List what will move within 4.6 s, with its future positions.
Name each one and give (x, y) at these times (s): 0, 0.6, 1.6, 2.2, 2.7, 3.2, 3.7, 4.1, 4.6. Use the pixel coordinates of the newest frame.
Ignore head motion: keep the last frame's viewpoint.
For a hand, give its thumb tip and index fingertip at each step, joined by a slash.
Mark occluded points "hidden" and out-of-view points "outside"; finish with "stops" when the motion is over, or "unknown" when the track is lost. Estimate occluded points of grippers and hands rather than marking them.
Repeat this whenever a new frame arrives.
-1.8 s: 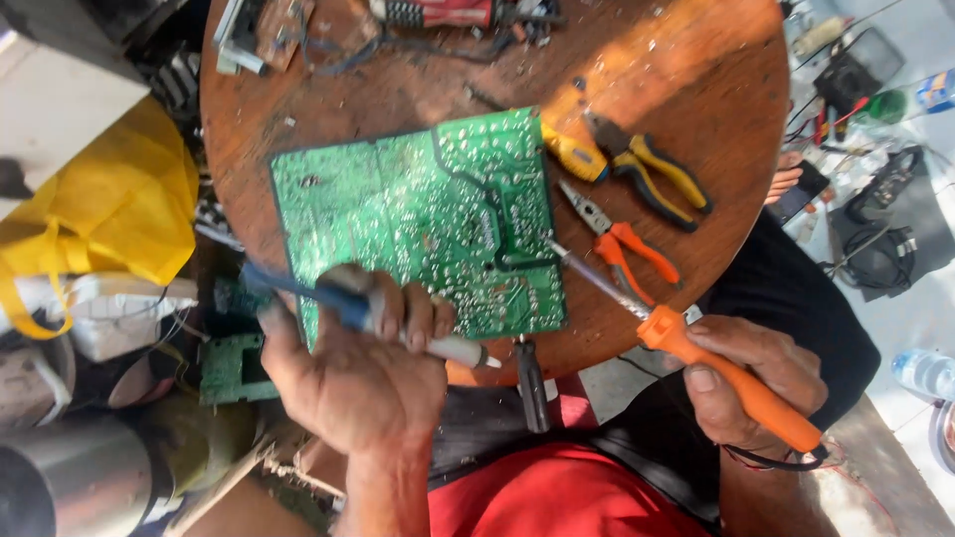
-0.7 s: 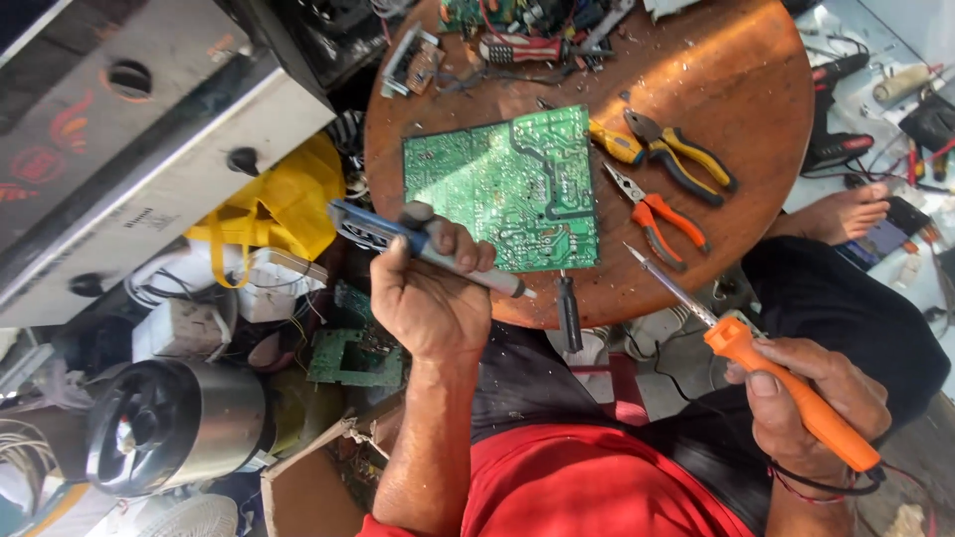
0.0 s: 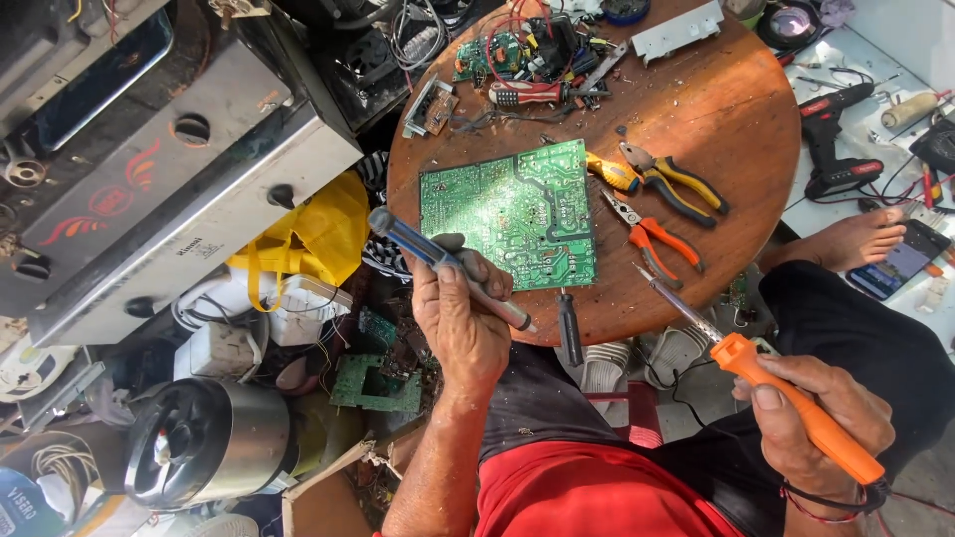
blue and grey desoldering pump: (452, 270) (465, 288) (547, 340) (708, 519) (657, 362) (570, 324) (536, 316) (530, 316) (468, 298)
orange-handled soldering iron: (742, 358) (752, 364) (691, 308) (736, 392) (705, 289) (807, 313) (759, 324) (767, 328) (759, 334)
left hand: (445, 265)/(457, 244) (387, 266)/(482, 301) (561, 317)/(573, 375) (632, 476)/(665, 454) (651, 366)/(652, 400) (553, 325)/(586, 276) (549, 330)/(560, 295) (531, 328)/(549, 294) (427, 284)/(476, 295)
right hand: (760, 386)/(771, 361) (772, 390)/(781, 365) (666, 381)/(700, 349) (676, 473)/(716, 407) (698, 386)/(708, 316) (804, 398)/(820, 339) (761, 404)/(771, 346) (766, 404)/(779, 352) (754, 413)/(774, 359)

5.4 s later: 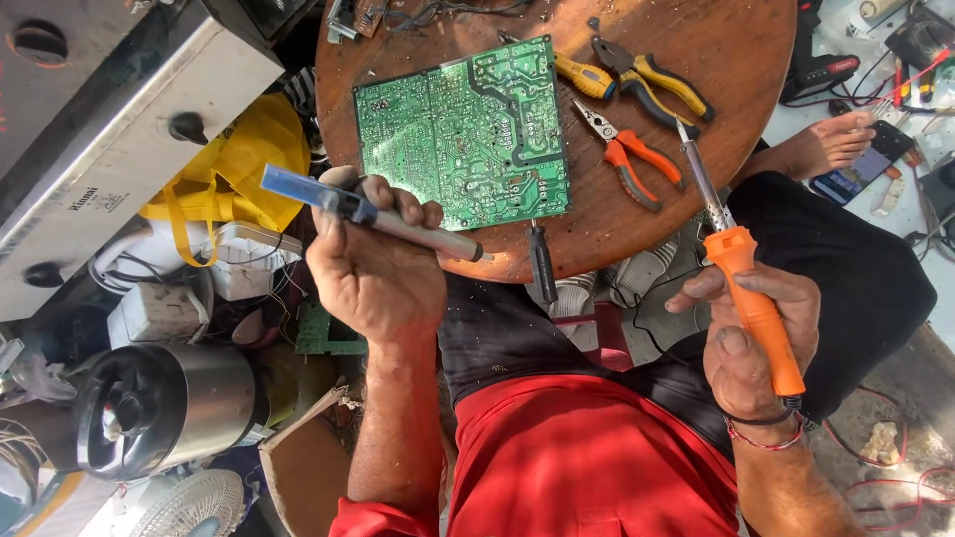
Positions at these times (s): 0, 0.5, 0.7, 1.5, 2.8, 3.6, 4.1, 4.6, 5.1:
blue and grey desoldering pump: (376, 218) (359, 220) (352, 226) (348, 233) (379, 138) (358, 111) (364, 86) (362, 87) (396, 45)
orange-handled soldering iron: (733, 257) (730, 259) (730, 258) (725, 266) (685, 204) (671, 180) (633, 208) (611, 211) (611, 202)
left hand: (336, 225)/(349, 181) (326, 203)/(325, 175) (236, 235)/(346, 212) (306, 219)/(305, 187) (335, 136)/(360, 112) (344, 98)/(374, 109) (293, 84)/(389, 120) (293, 92)/(391, 116) (319, 39)/(418, 60)
right hand: (730, 334)/(749, 283) (725, 333)/(745, 286) (726, 335)/(747, 286) (717, 338)/(741, 295) (677, 266)/(690, 228) (658, 236)/(673, 207) (646, 261)/(638, 221) (615, 246)/(620, 213) (612, 232)/(626, 204)

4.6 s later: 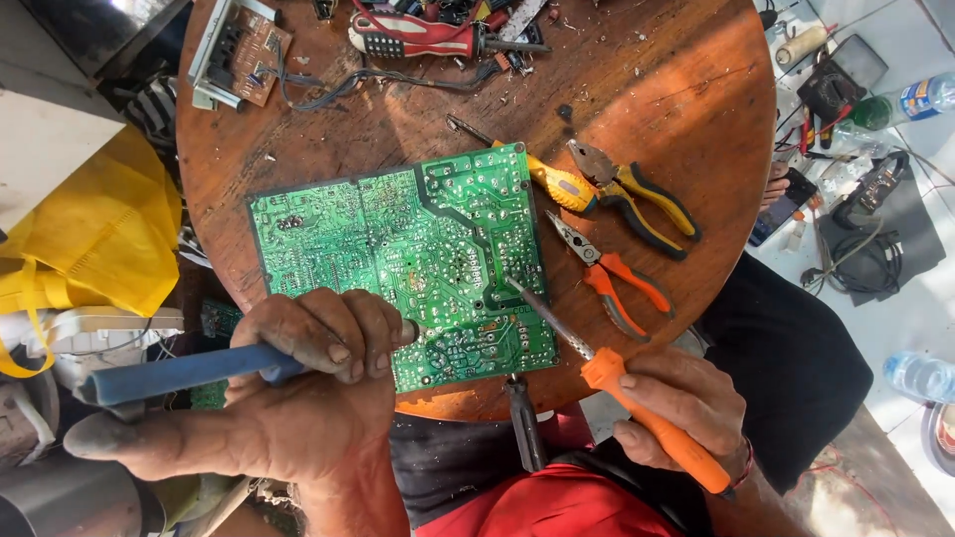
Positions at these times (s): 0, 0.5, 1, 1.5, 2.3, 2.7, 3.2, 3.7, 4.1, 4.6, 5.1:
blue and grey desoldering pump: (284, 358) (340, 281) (361, 257) (359, 255) (386, 225) (395, 225) (418, 226) (384, 239) (316, 339) (304, 379) (346, 312)
orange-handled soldering iron: (609, 374) (606, 356) (604, 356) (608, 357) (623, 328) (622, 329) (628, 334) (673, 353) (659, 358) (661, 363) (624, 337)
left hand: (149, 453)/(337, 374) (193, 317)/(375, 290) (295, 264)/(394, 266) (312, 263)/(390, 259) (415, 229)/(404, 203) (426, 225)/(415, 208) (453, 227)/(437, 209) (414, 226)/(395, 216) (180, 419)/(353, 348) (264, 397)/(317, 374) (249, 341)/(332, 264)
right hand: (619, 423)/(623, 383) (610, 396)/(624, 363) (609, 394)/(620, 362) (614, 397)/(625, 363) (645, 353)/(644, 330) (645, 357)/(643, 330) (647, 362)/(650, 331) (696, 383)/(696, 351) (683, 393)/(682, 356) (686, 396)/(684, 363) (640, 365)/(642, 339)

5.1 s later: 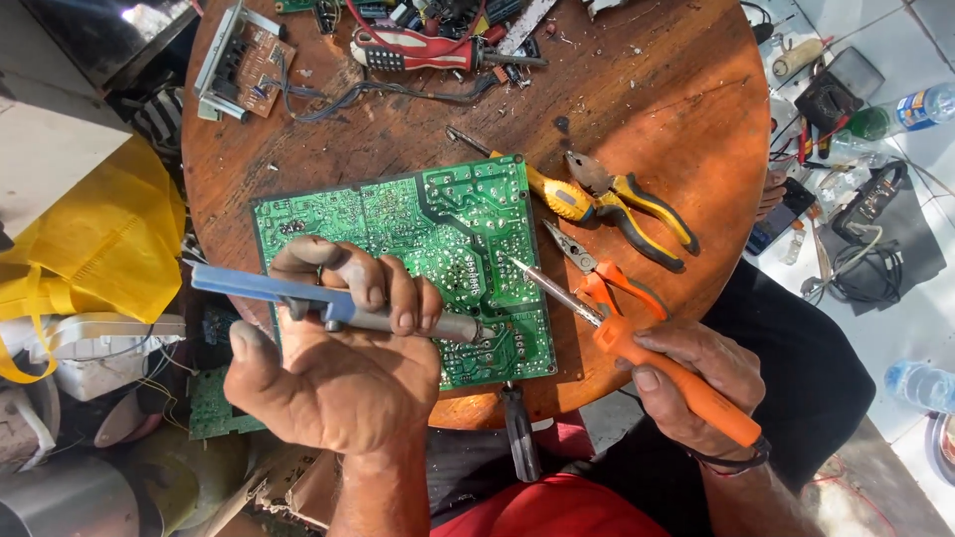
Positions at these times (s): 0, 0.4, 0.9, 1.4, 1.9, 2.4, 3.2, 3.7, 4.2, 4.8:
blue and grey desoldering pump: (346, 309) (359, 266) (357, 260) (359, 261) (360, 257) (369, 228) (406, 213) (395, 222) (389, 225) (407, 221)
left hand: (251, 334)/(334, 262) (281, 263)/(345, 229) (291, 254)/(344, 226) (298, 255)/(350, 232) (315, 255)/(346, 230) (323, 212)/(335, 178) (421, 203)/(400, 178) (410, 217)/(386, 188) (398, 223)/(380, 189) (425, 224)/(399, 191)

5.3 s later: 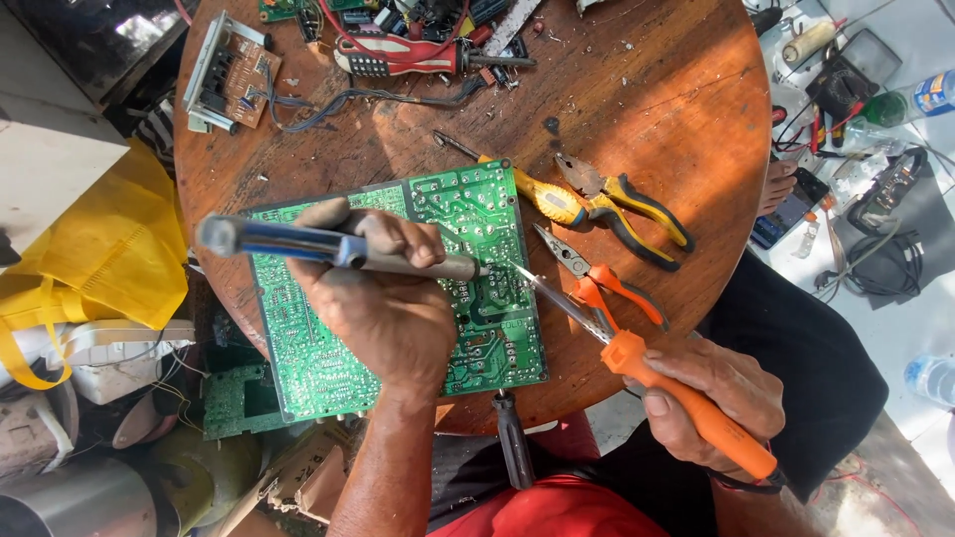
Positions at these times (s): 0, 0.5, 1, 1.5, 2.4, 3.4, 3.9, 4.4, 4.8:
blue and grey desoldering pump: (355, 252) (321, 283) (274, 332) (315, 301) (343, 246) (368, 242) (393, 248) (294, 349) (281, 483)
orange-handled soldering iron: (630, 357) (610, 358) (603, 358) (602, 358) (600, 369) (603, 354) (598, 356) (649, 378) (656, 392)
left hand: (334, 246)/(338, 214) (263, 299)/(308, 249) (183, 349)/(297, 328) (258, 327)/(300, 244) (322, 243)/(324, 219) (391, 233)/(364, 202) (411, 244)/(400, 222) (167, 465)/(335, 358) (156, 523)/(315, 506)
right hand: (651, 390)/(655, 356) (628, 393)/(634, 361) (622, 393)/(629, 358) (617, 393)/(625, 359) (616, 403)/(621, 376) (623, 388)/(627, 354) (619, 387)/(623, 357) (670, 413)/(676, 379) (674, 427)/(681, 396)

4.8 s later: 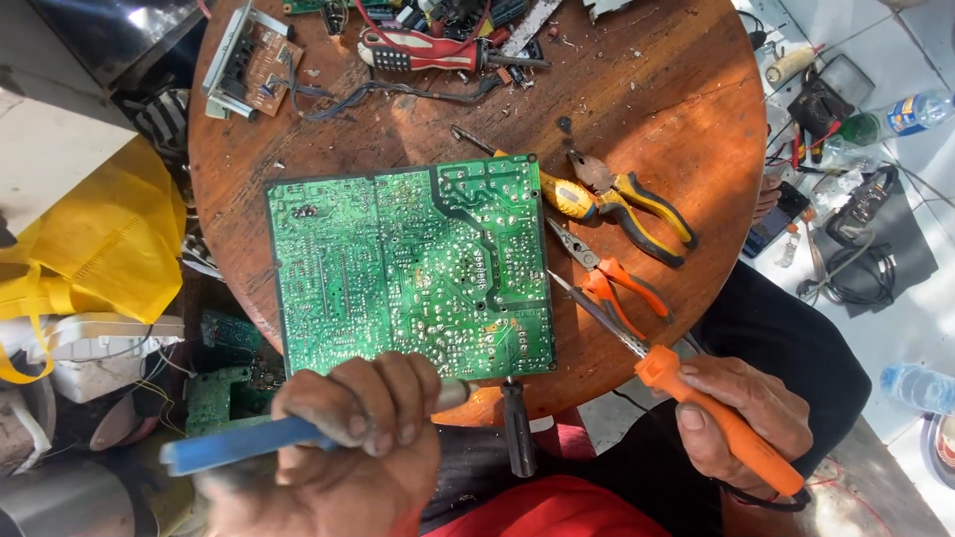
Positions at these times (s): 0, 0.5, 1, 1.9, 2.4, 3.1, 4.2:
blue and grey desoldering pump: (331, 425) (356, 424) (316, 258) (347, 253) (352, 256) (355, 255) (361, 254)
orange-handled soldering iron: (664, 371) (659, 377) (595, 333) (585, 337) (596, 340) stops
left hand: (216, 454)/(361, 451) (324, 469)/(346, 384) (286, 250)/(284, 225) (321, 246)/(315, 222) (327, 251)/(320, 227) (332, 249)/(325, 220) (356, 253)/(329, 214)
right hand: (682, 403)/(688, 375) (682, 407)/(687, 379) (615, 361)/(617, 332) (598, 366)/(602, 337) (613, 367)/(617, 339) stops

